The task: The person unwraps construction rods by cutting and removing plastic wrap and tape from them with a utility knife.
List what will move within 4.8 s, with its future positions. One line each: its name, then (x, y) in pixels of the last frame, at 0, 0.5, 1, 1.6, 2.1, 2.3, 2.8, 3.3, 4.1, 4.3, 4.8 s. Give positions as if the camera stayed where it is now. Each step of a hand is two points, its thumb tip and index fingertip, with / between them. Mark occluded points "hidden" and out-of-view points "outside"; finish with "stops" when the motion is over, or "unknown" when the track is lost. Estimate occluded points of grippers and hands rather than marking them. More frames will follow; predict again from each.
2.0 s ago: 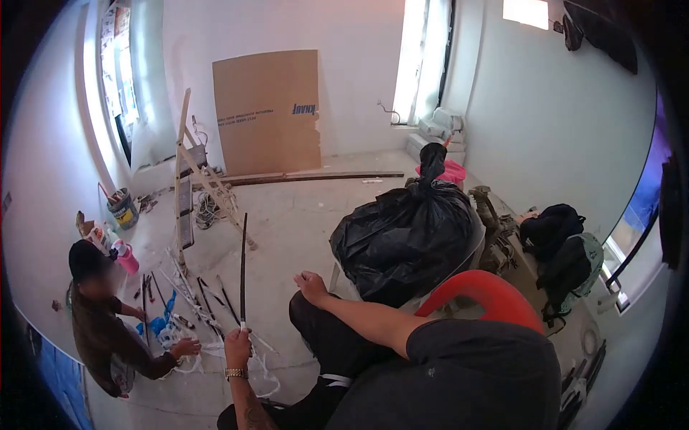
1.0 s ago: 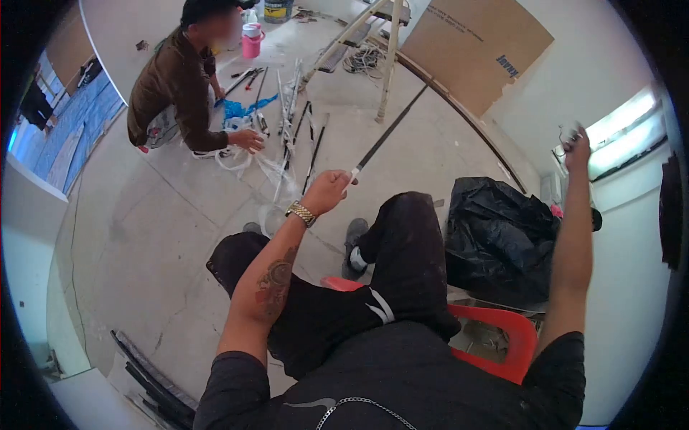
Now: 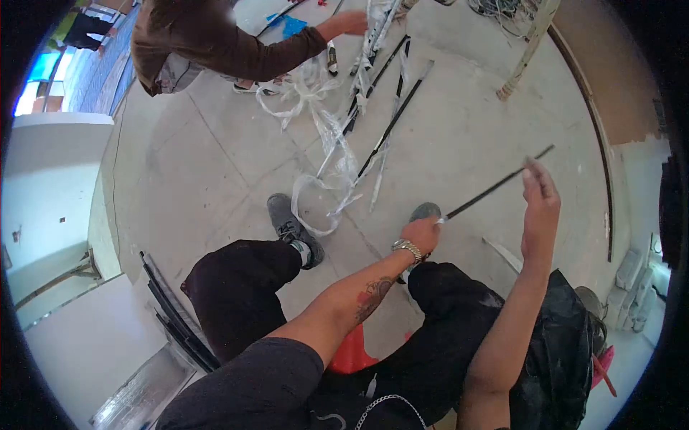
black rod with white end: (490, 190) (465, 161) (456, 176) stops
long black rod bundle: (369, 91) (369, 91) (369, 91) (368, 87) (390, 117) (398, 140) (526, 127) (512, 138) (533, 175) (544, 181) (578, 192)
clear plastic wrap strip: (334, 172) (334, 172) (332, 138) (334, 149) (322, 191) (301, 212) (277, 189) (355, 157) (331, 159) (401, 179) (371, 178)
left hand: (442, 229)/(435, 226) (408, 221)/(406, 213) (353, 161)/(344, 149) (342, 158)/(330, 159) (305, 191)/(303, 202) (280, 199)/(276, 207) (197, 191)/(193, 181) (354, 170)/(364, 127) (393, 215)/(395, 209) (369, 175)/(375, 164) (341, 185)/(351, 187)
right hand: (539, 175)/(541, 165) (514, 178)/(509, 171) unknown

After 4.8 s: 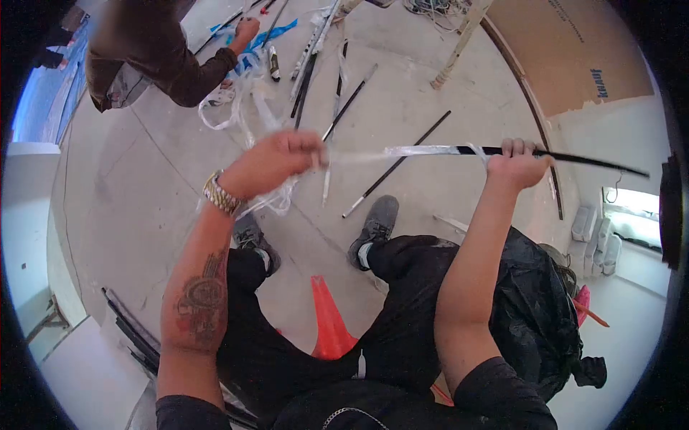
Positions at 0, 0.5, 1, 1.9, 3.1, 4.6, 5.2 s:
long black rod bundle: (517, 153) (522, 154) (490, 147) (503, 145) (526, 156) (485, 166) (484, 166)
clear plastic wrap strip: (339, 158) (319, 136) (375, 182) (352, 159) (308, 127) (249, 193) (249, 193)
left hand: (313, 167)/(320, 170) (266, 136)/(272, 123) (365, 203)/(360, 202) (329, 166)/(334, 164) (286, 113)/(296, 135) (420, 280)/(415, 278) (422, 276)/(416, 274)
right hand: (549, 154)/(531, 145) (554, 158)/(536, 145) (539, 142)/(524, 139) (535, 137)/(522, 139) (560, 166)/(541, 153) (536, 124)/(530, 125) (537, 125)/(527, 121)

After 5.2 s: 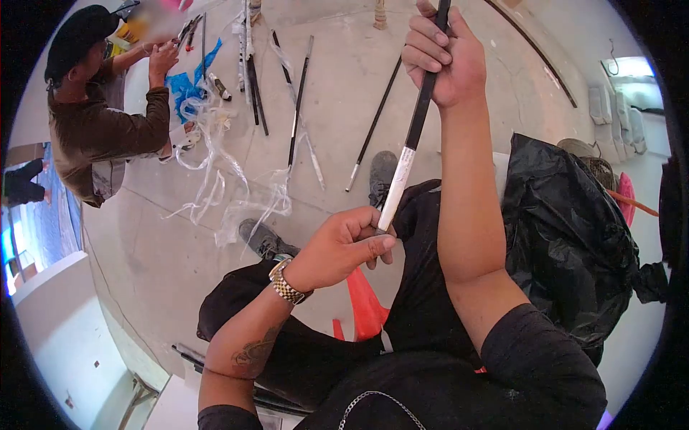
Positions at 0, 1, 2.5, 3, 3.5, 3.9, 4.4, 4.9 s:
long black rod bundle: (428, 84) (368, 62) (412, 60) (413, 55) (435, 67) (444, 64) (435, 78) (430, 72)
yellow tape piece: hidden hidden hidden hidden (357, 125) (359, 132) (372, 127) (326, 110)
left hand: (391, 240)/(390, 237) (308, 165)/(337, 170) (309, 178)/(307, 171) (320, 179)/(313, 176) (326, 166)/(317, 169) (325, 150)/(315, 147) (352, 166)/(349, 166) (304, 132)/(301, 123)
right hand: (455, 6)/(431, 7) (389, 17)/(378, 20) (438, 14)/(427, 21) (433, 12)/(422, 20) (464, 35)/(463, 30) (461, 32)/(464, 28) (465, 52)/(461, 54) (465, 46)/(459, 50)

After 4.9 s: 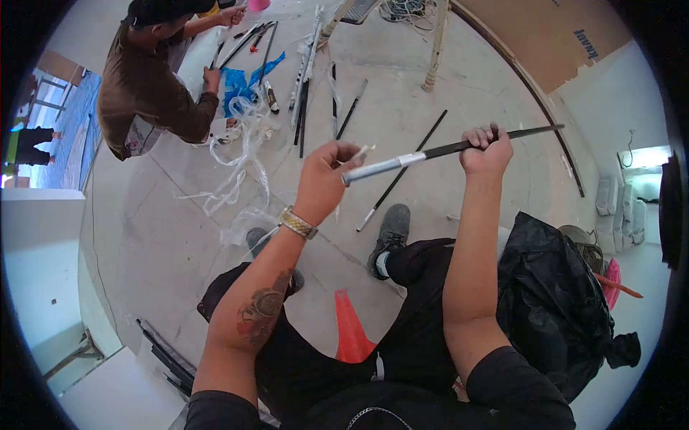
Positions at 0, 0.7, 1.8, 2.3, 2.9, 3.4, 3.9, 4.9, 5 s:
long black rod bundle: (465, 144) (455, 133) (425, 149) (430, 146) (469, 148) (457, 138) (460, 129) (477, 135) (465, 141)
yellow tape piece: (362, 152) (353, 261) stops
yellow and black utility knife: (270, 97) (270, 97) (270, 97) (270, 97) (270, 97) (270, 97) (281, 110) (376, 179) (365, 191)
left hand: (359, 164)/(357, 157) (353, 188)/(361, 184) (383, 214)/(386, 206) (376, 202)/(376, 194) (332, 165)/(329, 164) (290, 112)/(284, 98) (287, 121)/(276, 118) (376, 178)/(380, 172) (368, 194)/(371, 196)
right hand: (498, 129)/(492, 132) (485, 107)/(479, 108) (438, 103)/(437, 108) (445, 104)/(426, 103) (478, 120)/(475, 128) (468, 109)/(463, 116) (468, 106)/(462, 113) (503, 124)/(485, 125) (500, 117)/(482, 120)

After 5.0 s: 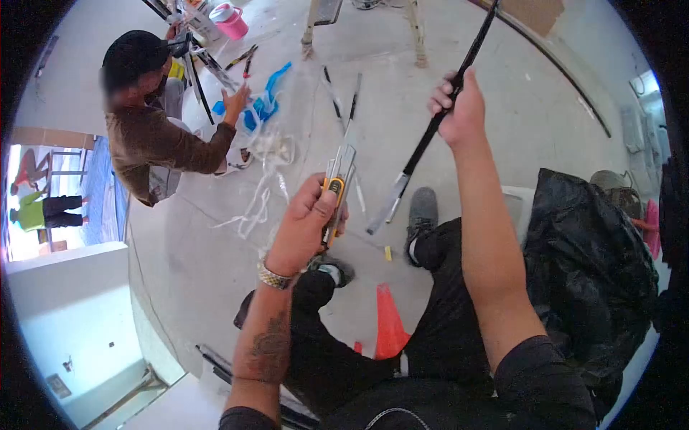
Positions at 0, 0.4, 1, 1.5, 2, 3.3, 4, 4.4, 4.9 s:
long black rod bundle: (444, 107) (437, 110) (456, 102) (458, 107) (461, 114) (492, 119) (481, 122) (474, 114) (474, 110)
yellow and black utility knife: (336, 188) (366, 191) (396, 197) (402, 196) (399, 208) (372, 227) (382, 201) stops
pair of black rods in plastic: (348, 127) (348, 127) (348, 127) (348, 127) (348, 127) (348, 127) (348, 127) (341, 133) (296, 127)
left hand: (337, 190)/(347, 192) (370, 202)/(363, 190) (394, 212)/(390, 190) (398, 212)/(393, 190) (395, 224)/(390, 201) (364, 243)/(364, 226) (354, 194)/(340, 186) (368, 197)/(352, 194) (316, 192)/(313, 195)
right hand: (474, 70)/(453, 79) (467, 64)/(445, 76) (483, 66)/(461, 78) (488, 68)/(464, 79) (495, 73)/(474, 84) (532, 82)/(512, 86) (505, 79)/(488, 84) (492, 72)/(476, 78) (491, 71)/(475, 77)

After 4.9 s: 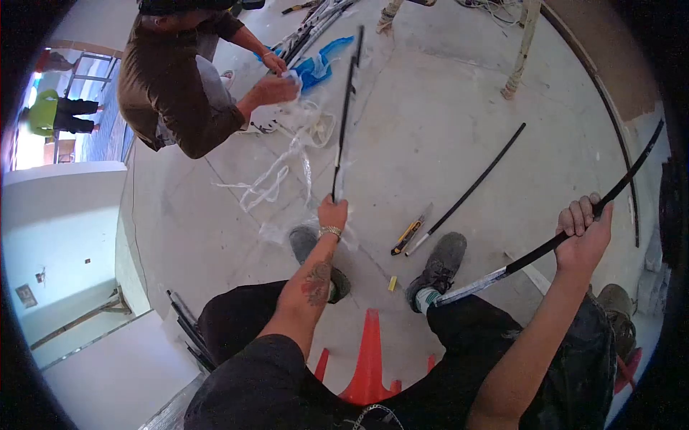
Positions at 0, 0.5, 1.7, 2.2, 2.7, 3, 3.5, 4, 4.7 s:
long black rod bundle: (571, 231) (568, 232) (553, 229) (568, 247) (570, 232) (579, 232) (558, 218) (569, 225) (554, 227)
pair of black rods in plastic: (346, 113) (332, 84) (331, 87) (331, 87) hidden hidden hidden hidden hidden
white plastic end sleeve: hidden hidden hidden (454, 307) (435, 329) (412, 266) (412, 224) stops
left hand: (344, 199)/(338, 200) (324, 172)/(318, 163) (415, 330)/(423, 310) (416, 319)/(413, 311) (403, 326)/(408, 326) (385, 278)/(387, 263) (422, 315)/(429, 299) (389, 291)/(397, 283) (372, 276)/(379, 267)
right hand: (609, 200)/(594, 199) (611, 201)/(596, 201) (598, 204)/(577, 207) (600, 208)/(583, 211) (615, 230)/(609, 220) (618, 226)/(604, 213) (585, 194)/(562, 189) (606, 200)/(589, 187) (608, 199)/(591, 191)

